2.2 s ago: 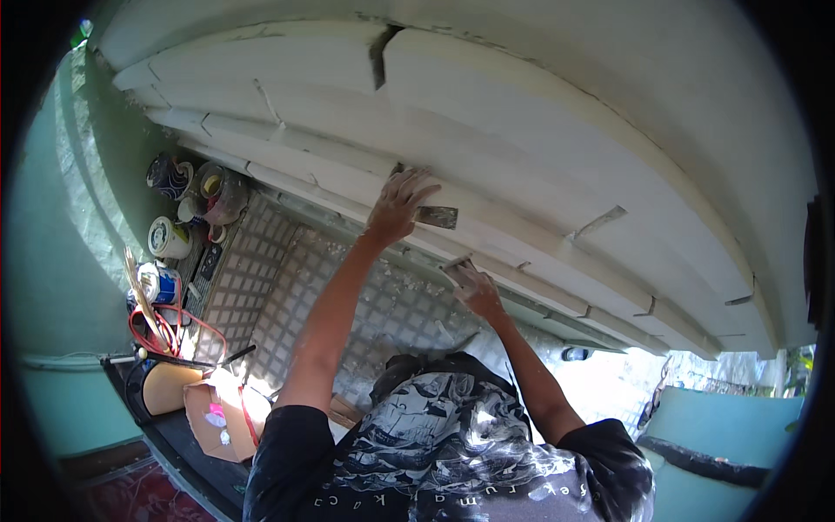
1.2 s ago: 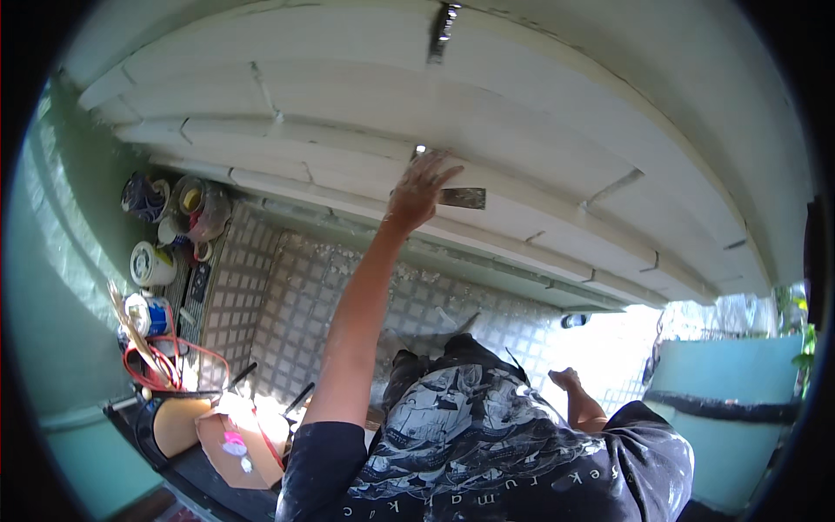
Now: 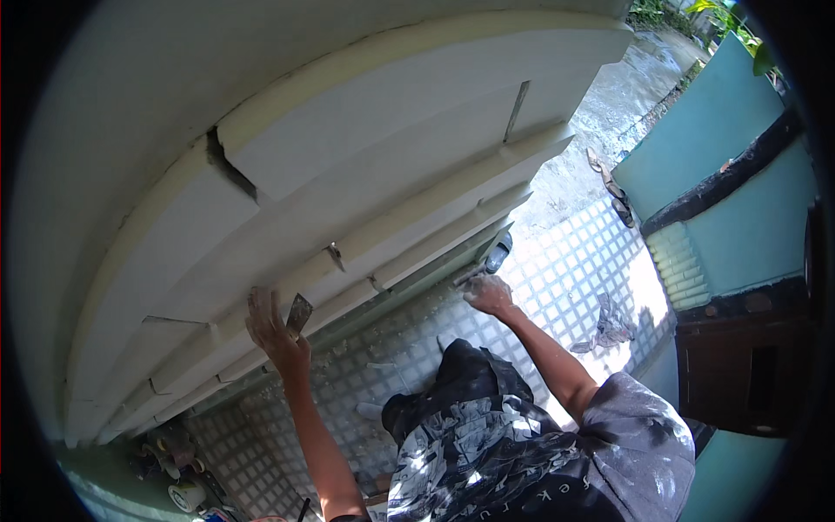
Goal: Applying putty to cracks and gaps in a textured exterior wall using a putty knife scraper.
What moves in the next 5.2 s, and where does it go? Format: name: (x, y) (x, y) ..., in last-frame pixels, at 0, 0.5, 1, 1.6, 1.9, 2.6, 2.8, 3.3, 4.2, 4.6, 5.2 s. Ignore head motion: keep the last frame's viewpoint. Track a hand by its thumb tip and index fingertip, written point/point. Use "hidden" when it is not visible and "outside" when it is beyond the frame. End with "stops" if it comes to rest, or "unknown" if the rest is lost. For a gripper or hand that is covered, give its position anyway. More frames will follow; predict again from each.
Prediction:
metal putty knife: (298, 317) (288, 321) (285, 321) (286, 323) (287, 322) (288, 319) (290, 319) (289, 319) (286, 318) (293, 336) (460, 223)
folded sandpaper sheet: (470, 277) (474, 270) (491, 243) (560, 213) (527, 196) (536, 183) (523, 192) (550, 200) (542, 199) (526, 208) (527, 226)
left hand: (288, 332)/(273, 295) (283, 314)/(270, 297) (276, 315)/(265, 302) (278, 316)/(268, 301) (277, 315)/(268, 301) (283, 314)/(268, 302) (283, 313)/(270, 300) (284, 312)/(272, 299) (302, 317)/(265, 296) (308, 329)/(277, 303) (454, 231)/(481, 211)
right hand: (465, 294)/(471, 280) (468, 282)/(466, 269) (498, 245)/(485, 244) (546, 213)/(549, 207) (533, 214)/(532, 195) (531, 197)/(538, 185) (521, 209)/(522, 194) (547, 199)/(540, 209) (541, 200)/(531, 209) (529, 208)/(523, 220) (522, 232)/(531, 231)

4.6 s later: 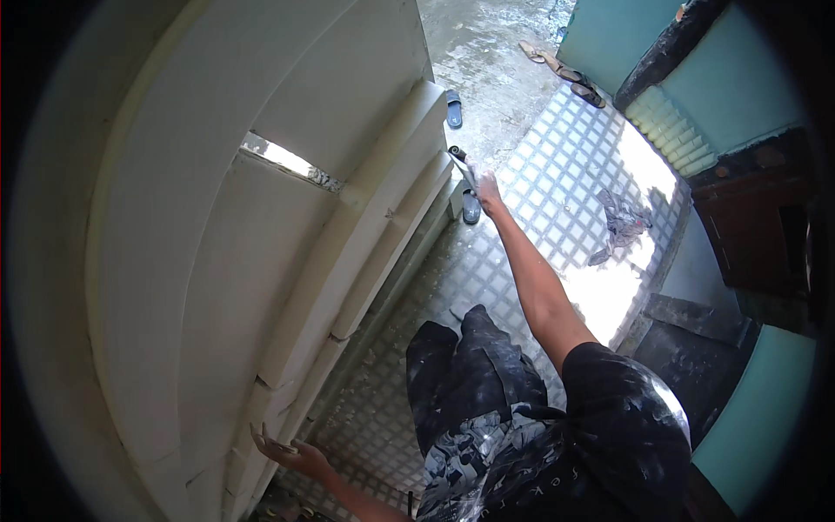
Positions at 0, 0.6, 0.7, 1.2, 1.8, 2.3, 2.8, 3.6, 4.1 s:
metal putty knife: (280, 448) (339, 318) (337, 296) (338, 242) (333, 244) (338, 239) (329, 246) (292, 239) (307, 225)
folded sandpaper sheet: (463, 166) (472, 188) (475, 181) (444, 169) (453, 165) (450, 179) (461, 165) (457, 173) (467, 164)
left hand: (287, 437)/(256, 427) (340, 325)/(356, 287) (345, 299)/(365, 260) (379, 235)/(386, 225) (378, 246)/(370, 234) (378, 231)/(372, 227) (374, 242)/(369, 228) (340, 254)/(334, 231) (359, 240)/(354, 209)
right hand: (466, 166)/(467, 179) (469, 199)/(480, 190) (469, 192)/(482, 187) (462, 193)/(456, 177) (460, 196)/(445, 172) (453, 210)/(443, 191) (462, 192)/(457, 174) (458, 189)/(451, 176) (464, 186)/(457, 167)

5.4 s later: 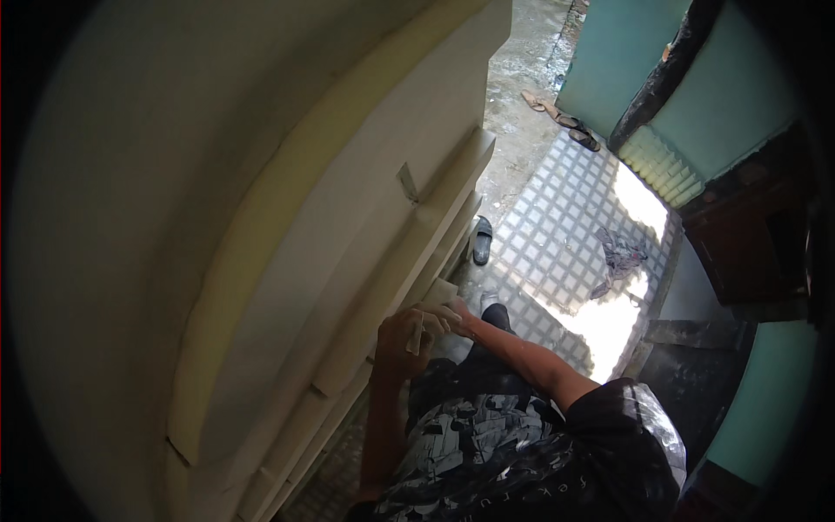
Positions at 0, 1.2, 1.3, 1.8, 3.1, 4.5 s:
metal putty knife: (416, 338) (265, 477) (263, 475) (257, 476) (325, 422) (321, 419)
folded sandpaper sheet: (440, 295) (377, 372) (392, 368) (420, 324) (487, 227) (488, 223)
left hand: (425, 331)/(432, 325) (289, 472)/(278, 466) (289, 472)/(274, 465) (284, 471)/(271, 461) (345, 402)/(321, 395) (344, 402)/(317, 389)
right hand: (434, 302)/(425, 297) (387, 386)/(368, 374) (406, 382)/(386, 370) (426, 345)/(407, 332) (493, 235)/(492, 233) (495, 228)/(495, 218)

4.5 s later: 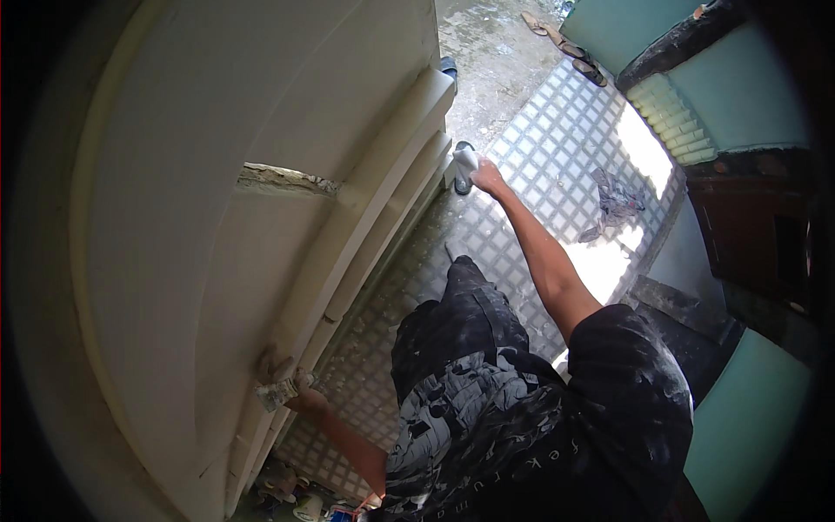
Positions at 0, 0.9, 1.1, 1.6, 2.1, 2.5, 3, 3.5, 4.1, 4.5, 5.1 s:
metal putty knife: (277, 393) (292, 385) (294, 387) (299, 387) (325, 421) (284, 457) (270, 407) (252, 419) (245, 422) (255, 422) (260, 394)
folded sandpaper sheet: (463, 163) (461, 151) (474, 188) (458, 230) (434, 229) (399, 291) (391, 307) (372, 285) (417, 235) (394, 241) (500, 121)
left hand: (297, 374)/(271, 363) (311, 370)/(291, 358) (311, 369)/(289, 358) (318, 372)/(304, 359) (324, 395)/(337, 390) (300, 426)/(298, 426) (289, 398)/(280, 387) (281, 413)/(278, 406) (277, 413)/(267, 406) (283, 407)/(273, 404) (293, 390)/(281, 377)
right hand: (470, 169)/(472, 157) (471, 158)/(472, 152) (483, 198)/(481, 191) (464, 238)/(464, 227) (432, 240)/(437, 232) (396, 293)/(393, 288) (395, 319)/(389, 306) (379, 287)/(357, 284) (415, 251)/(400, 231) (402, 265)/(386, 258) (498, 137)/(491, 128)

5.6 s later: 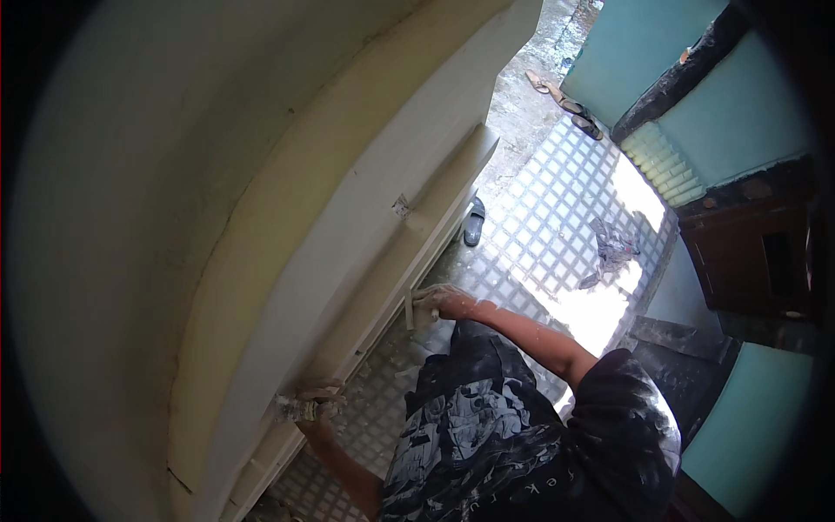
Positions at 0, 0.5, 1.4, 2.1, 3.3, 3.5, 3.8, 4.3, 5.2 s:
metal putty knife: (298, 408) (294, 419) (290, 393) (295, 401) (281, 418) (281, 419) (282, 418) (281, 419) (288, 410)
folded sandpaper sheet: (417, 309) (459, 232) (387, 330) (433, 263) (475, 199) (475, 196) (477, 195) (473, 205) (467, 228)
left hand: (326, 403)/(317, 397) (320, 407)/(317, 412) (317, 402)/(316, 406) (318, 398)/(317, 402) (310, 407)/(307, 413) (310, 406)/(307, 412) (310, 406)/(307, 413) (309, 408)/(307, 412) (312, 403)/(312, 407)
right hand: (434, 310)/(416, 305) (456, 242)/(448, 230) (393, 340)/(373, 338) (429, 279)/(407, 273) (478, 187)/(476, 186) (475, 196)/(481, 189) (483, 205)/(475, 186) (480, 210)/(479, 196) (463, 232)/(462, 226)

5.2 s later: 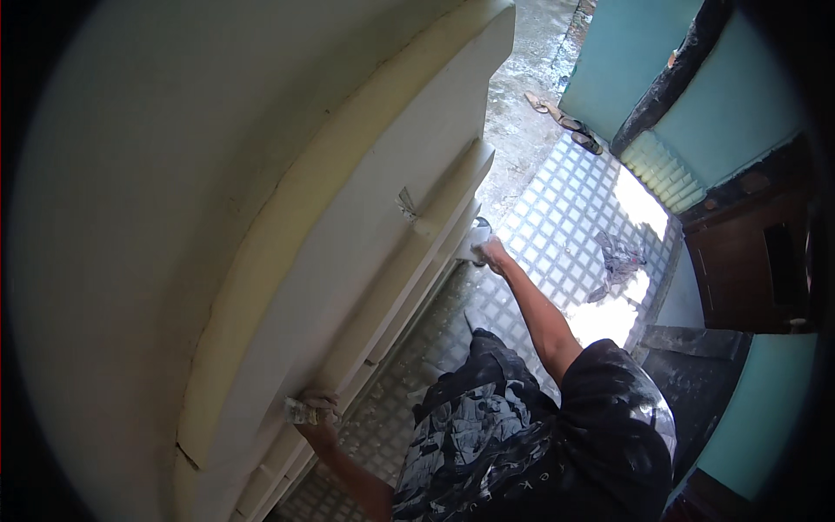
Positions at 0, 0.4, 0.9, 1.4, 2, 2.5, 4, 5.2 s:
metal putty knife: (301, 412) (301, 404) (311, 397) (313, 388) (357, 412) (378, 468) outside (293, 488)
folded sandpaper sheet: (474, 244) (431, 312) (480, 218) (452, 309) (487, 363) (508, 415) (299, 460) (359, 415)
left hand: (326, 406)/(325, 410) (328, 404)/(326, 404) (333, 396)/(333, 402) (331, 394)/(333, 396) (365, 423)/(370, 417) (394, 483)/(397, 476) (273, 521)/(275, 517) (284, 484)/(276, 470)
right hand: (470, 248)/(469, 242) (429, 311)/(423, 306) (474, 225)/(474, 209) (453, 309)/(453, 299) (495, 363)/(490, 355) (515, 418)/(511, 406) (312, 472)/(300, 466) (370, 415)/(354, 410)

